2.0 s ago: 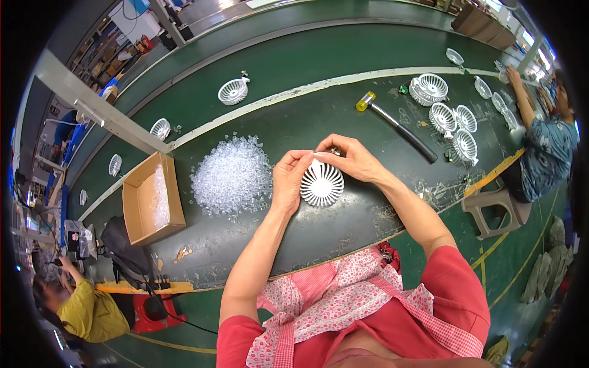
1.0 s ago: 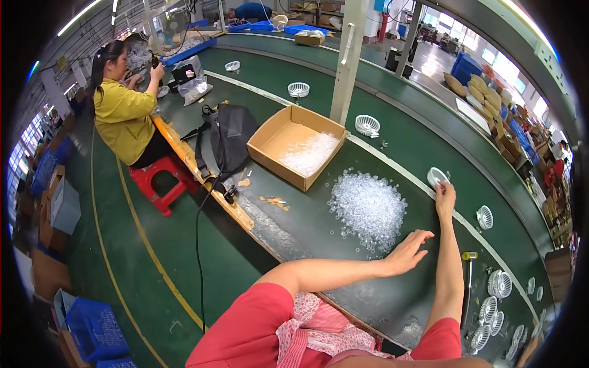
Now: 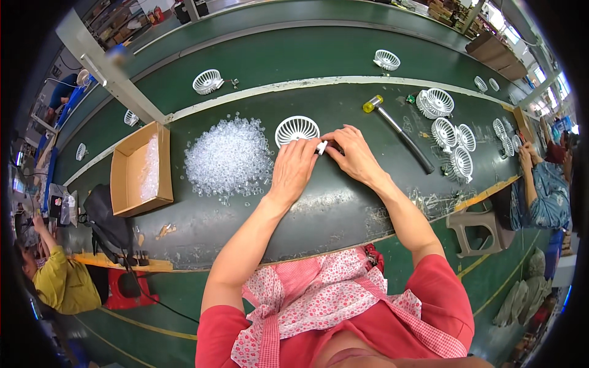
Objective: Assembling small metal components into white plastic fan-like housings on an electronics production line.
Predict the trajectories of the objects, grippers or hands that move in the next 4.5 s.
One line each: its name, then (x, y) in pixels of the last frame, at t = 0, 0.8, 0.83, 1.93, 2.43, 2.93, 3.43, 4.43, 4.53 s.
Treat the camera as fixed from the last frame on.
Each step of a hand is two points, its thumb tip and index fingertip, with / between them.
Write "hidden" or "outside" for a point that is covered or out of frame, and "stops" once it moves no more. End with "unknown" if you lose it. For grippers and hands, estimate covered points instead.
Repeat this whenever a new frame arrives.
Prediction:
white plastic fan housing: (297, 132) (301, 136) (302, 135) (327, 144) (320, 148) (318, 150) (315, 163) (321, 170) (322, 170)
yellow-headed mallet with black grip: (398, 132) (398, 132) (398, 132) (397, 131) (370, 137) (390, 136) stops
left hand: (314, 157)/(317, 143) (311, 155)/(312, 149) (311, 155)/(313, 149) (325, 165)/(323, 147) (312, 157)/(310, 142) (273, 153)/(271, 148) (294, 139)/(296, 133) (306, 147)/(306, 142) (309, 148)/(309, 142)
right hand: (329, 149)/(325, 139) (327, 149)/(323, 147) (328, 149)/(323, 147) (389, 130)/(390, 119) (362, 134)/(361, 128) (334, 135)/(330, 126) (322, 141)/(321, 136) (318, 144)/(315, 140) (319, 143)/(316, 140)

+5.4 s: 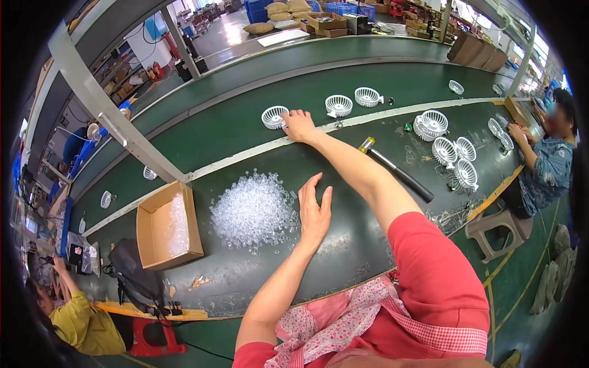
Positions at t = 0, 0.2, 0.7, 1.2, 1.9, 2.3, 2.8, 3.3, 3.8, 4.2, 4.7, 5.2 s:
white plastic fan housing: (274, 117) (282, 116) (316, 179) (307, 185) (327, 179) (341, 195) (346, 189) (348, 189) (344, 189) (341, 192) (339, 195) (338, 202)
yellow-headed mallet with black grip: (396, 168) (396, 168) (396, 168) (396, 168) (396, 168) (396, 168) (396, 168) (396, 168) (394, 170) (382, 172) (399, 160) (399, 160)
left hand: (330, 190)/(319, 175) (332, 191)/(322, 175) (326, 197)/(329, 181) (322, 198)/(324, 187) (328, 197)/(326, 194) (335, 200)/(327, 195) (343, 203)/(336, 183) (342, 207)/(336, 186) (342, 208)/(337, 189) (339, 206)/(336, 191) (287, 195)/(286, 191) (302, 186)/(300, 180)
right hand: (285, 130)/(282, 115) (289, 128)/(289, 118) (335, 191)/(326, 178) (336, 195)/(337, 192) (338, 191)/(333, 190) (340, 197)/(340, 192) (339, 170)/(341, 169) (343, 172)/(341, 170) (382, 161)/(378, 153) (369, 168)/(367, 161) (342, 175)/(337, 170) (334, 181)/(333, 178)

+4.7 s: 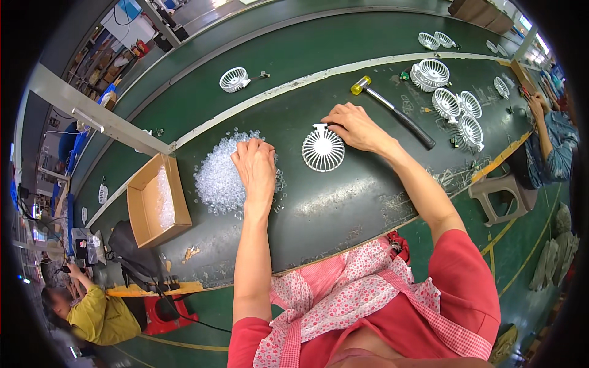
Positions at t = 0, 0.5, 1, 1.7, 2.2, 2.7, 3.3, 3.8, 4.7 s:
white plastic fan housing: (323, 150) (322, 157) (323, 160) (332, 161) (335, 163) (302, 53) (369, 44) stops
white plastic fan housing: (234, 79) (234, 79) (234, 79) (234, 79) (234, 79) (234, 79) (337, 45) (299, 132) (296, 137)
left hand: (271, 152)/(270, 148) (286, 142)/(283, 136) (292, 142)/(293, 133) (302, 147)/(301, 139) (306, 147)/(306, 141) (309, 147)/(305, 134) (319, 151)/(314, 136) (318, 155)/(318, 133) (311, 152)/(312, 146)
right hand: (331, 128)/(326, 122) (320, 134)/(319, 131) (315, 142)/(313, 136) (315, 141)/(311, 137) (318, 139)/(313, 137) (281, 69)/(279, 62) (333, 58)/(332, 56) (321, 155)/(313, 125) (327, 146)/(325, 140)

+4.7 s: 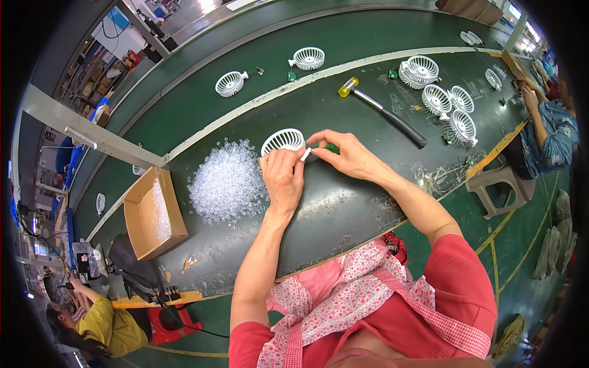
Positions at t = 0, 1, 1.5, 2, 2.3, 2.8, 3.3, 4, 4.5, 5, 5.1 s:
white plastic fan housing: (283, 145) (316, 151) (317, 152) (314, 157) (313, 158) (309, 165) (309, 164) (303, 171) (301, 178) (301, 171) (303, 170)
yellow-headed mallet with black grip: (383, 110) (383, 110) (372, 96) (379, 117) (383, 109) stops
left hand: (301, 158)/(302, 152) (323, 170)/(315, 153) (326, 171)/(317, 153) (266, 160)/(265, 152) (268, 162)/(266, 158) (268, 158)/(265, 155) (276, 161)/(276, 156) (276, 149)/(275, 141) (276, 149)/(279, 144) (282, 151)/(284, 144) (286, 152)/(285, 143)
right hand: (317, 151)/(315, 145) (346, 128)/(344, 114) (365, 108)/(358, 93) (347, 116)/(341, 104) (319, 136)/(315, 132) (315, 139)/(313, 138) (315, 139)/(313, 137) (307, 145)/(305, 138) (303, 153)/(301, 147) (305, 147)/(306, 140) (306, 146)/(307, 139)

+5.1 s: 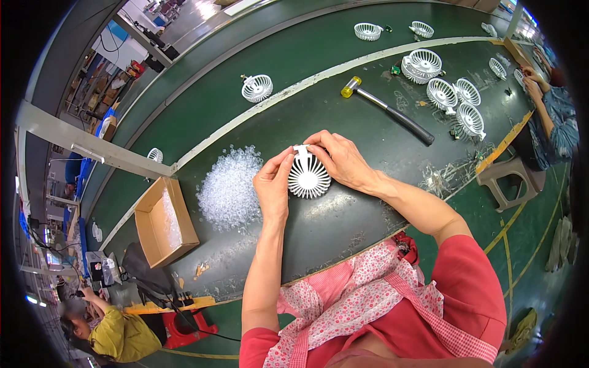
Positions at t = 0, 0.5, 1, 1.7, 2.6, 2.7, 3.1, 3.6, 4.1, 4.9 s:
white plastic fan housing: (308, 175) (309, 177) (310, 173) (313, 189) (317, 179) (318, 179) (278, 75) (375, 24) stops
white plastic fan housing: (257, 88) (257, 88) (257, 88) (257, 88) (257, 88) (257, 88) (257, 88) (349, 45) (295, 144) (276, 155)
left hand: (291, 157)/(290, 148) (288, 157)/(289, 148) (294, 159)/(290, 149) (297, 163)/(298, 155) (291, 155)/(297, 150) (291, 155)/(297, 149) (309, 154)/(296, 137) (311, 156)/(299, 139) (306, 163)/(312, 149) (302, 160)/(301, 150)
right hand: (311, 150)/(311, 143) (310, 151)/(310, 145) (313, 146)/(312, 140) (310, 153)/(306, 152) (311, 147)/(311, 145) (307, 147)/(307, 147) (292, 73)/(291, 61) (354, 54)/(355, 46) (332, 137)/(323, 141) (315, 158)/(314, 151)

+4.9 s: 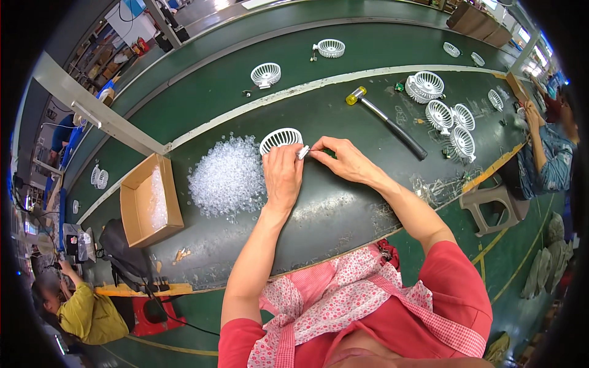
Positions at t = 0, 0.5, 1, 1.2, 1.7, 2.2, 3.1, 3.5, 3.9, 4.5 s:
white plastic fan housing: (281, 144) (285, 141) (297, 143) (314, 166) (322, 152) (320, 153) (318, 160) (315, 169) (310, 170) (309, 173)
left hand: (300, 157)/(302, 146) (303, 158)/(301, 155) (309, 162)/(305, 159) (315, 160)/(307, 152) (328, 173)/(321, 154) (326, 172)/(321, 156) (282, 157)/(282, 153) (275, 154)/(275, 150) (283, 147)/(284, 139) (295, 151)/(296, 140)
right hand: (314, 156)/(313, 150) (317, 155)/(314, 148) (320, 159)/(315, 152) (323, 153)/(323, 149) (347, 137)/(342, 125) (380, 121)/(376, 106) (329, 140)/(328, 136) (323, 145)/(322, 142) (317, 146)/(315, 140) (316, 147)/(315, 141)

